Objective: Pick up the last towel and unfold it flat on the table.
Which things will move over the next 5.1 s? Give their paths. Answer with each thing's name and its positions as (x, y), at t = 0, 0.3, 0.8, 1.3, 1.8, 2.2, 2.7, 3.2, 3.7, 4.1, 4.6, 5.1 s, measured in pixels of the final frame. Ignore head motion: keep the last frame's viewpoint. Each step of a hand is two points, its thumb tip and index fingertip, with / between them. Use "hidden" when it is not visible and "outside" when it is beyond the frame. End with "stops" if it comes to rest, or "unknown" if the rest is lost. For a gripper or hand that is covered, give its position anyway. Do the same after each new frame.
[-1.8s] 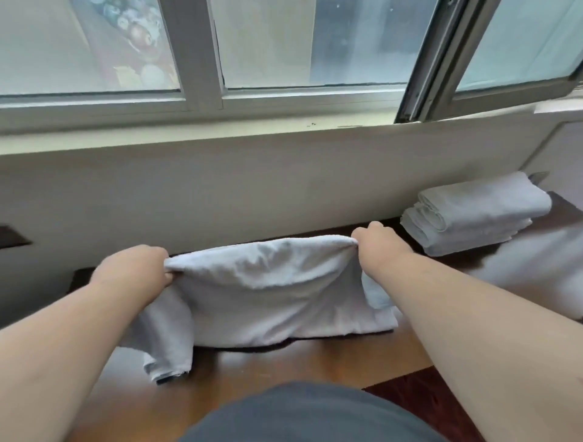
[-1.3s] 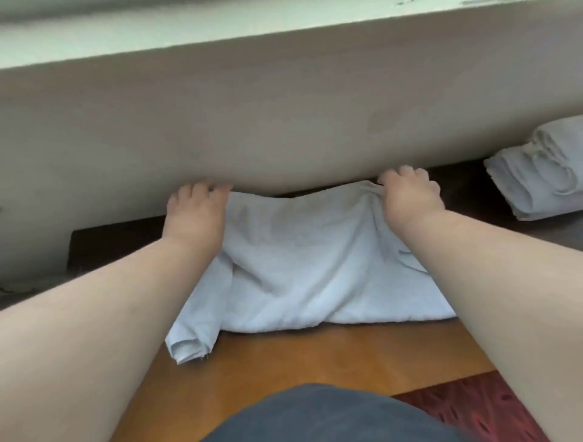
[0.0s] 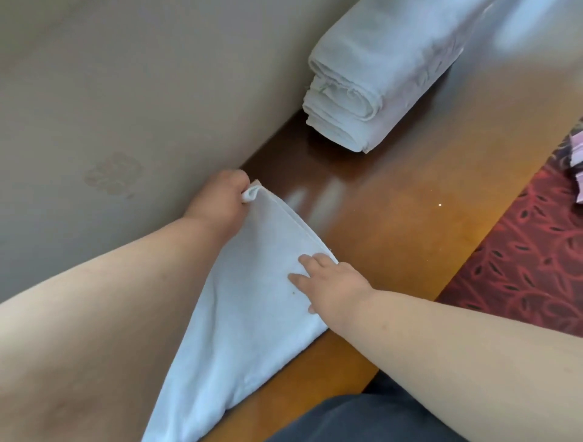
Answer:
white towel: (239, 324) (254, 306) (260, 301) (293, 289) (235, 326) (207, 387) (171, 417) (134, 438) outside outside outside outside
left hand: (242, 196)/(239, 197) (249, 190)/(243, 186) (265, 211)/(262, 198) (294, 216)/(284, 184) (222, 380)/(192, 356) outside outside outside outside outside outside outside
right hand: (311, 300)/(288, 267) (337, 291)/(299, 259) (340, 275)/(347, 276) (382, 241)/(380, 208) (252, 327)/(229, 292) (116, 414)/(122, 394) (82, 429)/(78, 410) (19, 385)/(14, 381) outside/(43, 437) (38, 426)/outside outside outside

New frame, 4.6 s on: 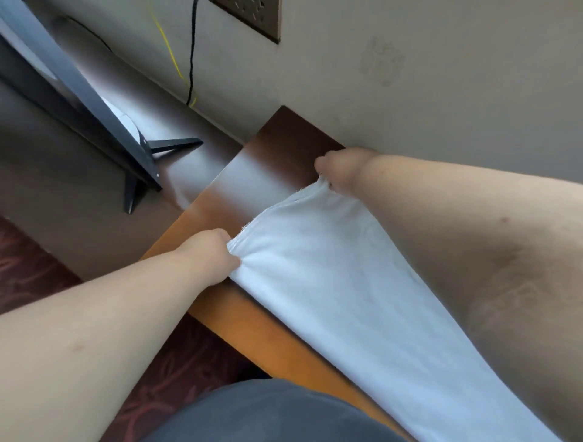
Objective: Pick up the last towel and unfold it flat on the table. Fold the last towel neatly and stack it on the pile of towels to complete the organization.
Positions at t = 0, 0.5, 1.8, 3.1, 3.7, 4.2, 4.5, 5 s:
white towel: (373, 305) (452, 358) outside (537, 431) (517, 428) (511, 417) (515, 424) (524, 430)
left hand: (235, 256)/(226, 249) (297, 295)/(306, 292) outside (491, 432)/(491, 387) (440, 405)/(461, 380) (444, 404)/(465, 383) (445, 396)/(463, 381) (432, 400)/(460, 383)
right hand: (334, 179)/(329, 171) (386, 197)/(375, 190) outside outside (489, 286)/(498, 282) (503, 268)/(496, 270) (473, 288)/(491, 265) (478, 277)/(493, 280)

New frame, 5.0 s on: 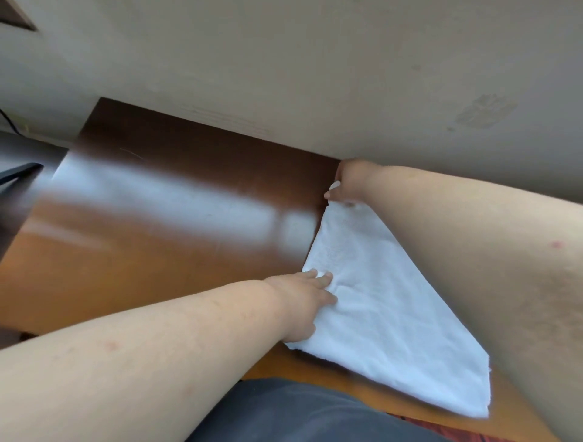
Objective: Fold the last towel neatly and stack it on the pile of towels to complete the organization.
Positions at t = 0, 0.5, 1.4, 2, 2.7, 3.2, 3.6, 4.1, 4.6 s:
white towel: (392, 305) (395, 296) (395, 282) (401, 287) (334, 248) (339, 265) (330, 260) (332, 257) (329, 253)
left hand: (311, 315)/(338, 290) (326, 248)/(333, 241) (346, 169)/(336, 177) (361, 196)/(349, 179) (242, 253)/(226, 244) (233, 281)/(223, 278) (309, 232)/(309, 198) (292, 159)/(276, 146) (330, 299)/(330, 258)
right hand: (328, 191)/(345, 189) (341, 206)/(352, 204) (305, 321)/(336, 265) (323, 337)/(348, 283) (331, 316)/(331, 288) (366, 379)/(366, 308) (361, 393)/(374, 319) (360, 393)/(368, 319) (346, 309)/(351, 269)

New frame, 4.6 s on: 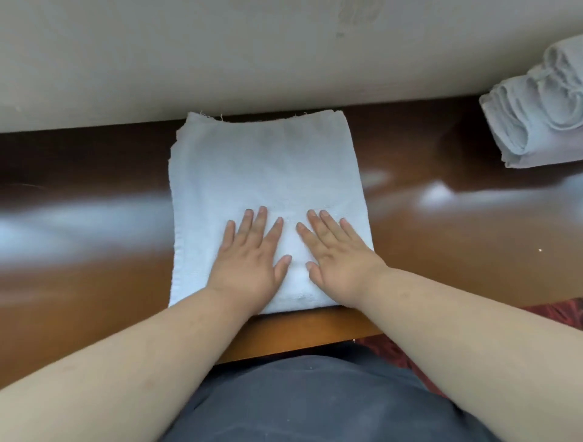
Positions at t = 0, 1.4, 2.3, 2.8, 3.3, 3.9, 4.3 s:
white towel: (269, 210) (265, 227) (272, 196) (270, 197) (270, 197) (280, 224) (378, 197)
left hand: (285, 254)/(274, 215) (158, 240)/(143, 221) (175, 161)/(176, 182) (251, 179)/(257, 153) (223, 167)/(203, 141) (207, 197)/(198, 219) (267, 129)/(266, 138)
right hand: (305, 257)/(298, 218) (393, 236)/(407, 201) (349, 149)/(355, 140) (291, 177)/(302, 148) (313, 169)/(313, 148) (364, 211)/(360, 215) (539, 189)/(547, 145)

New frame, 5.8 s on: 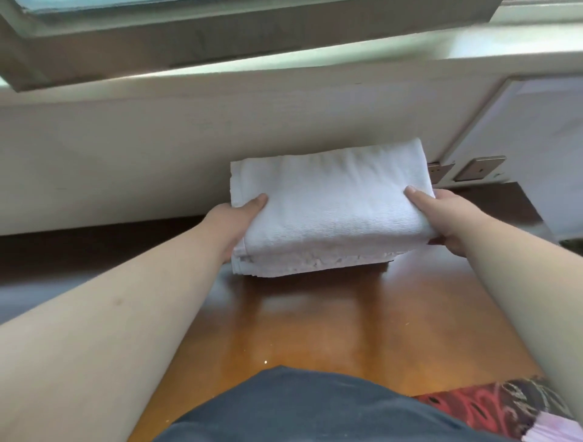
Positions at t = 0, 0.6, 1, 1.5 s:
left hand: (269, 191)/(256, 211) (252, 199)/(210, 197) (335, 207)/(328, 177) (333, 221)/(327, 185)
right hand: (403, 188)/(404, 201) (395, 190)/(417, 176) (368, 191)/(372, 169) (363, 196)/(366, 172)

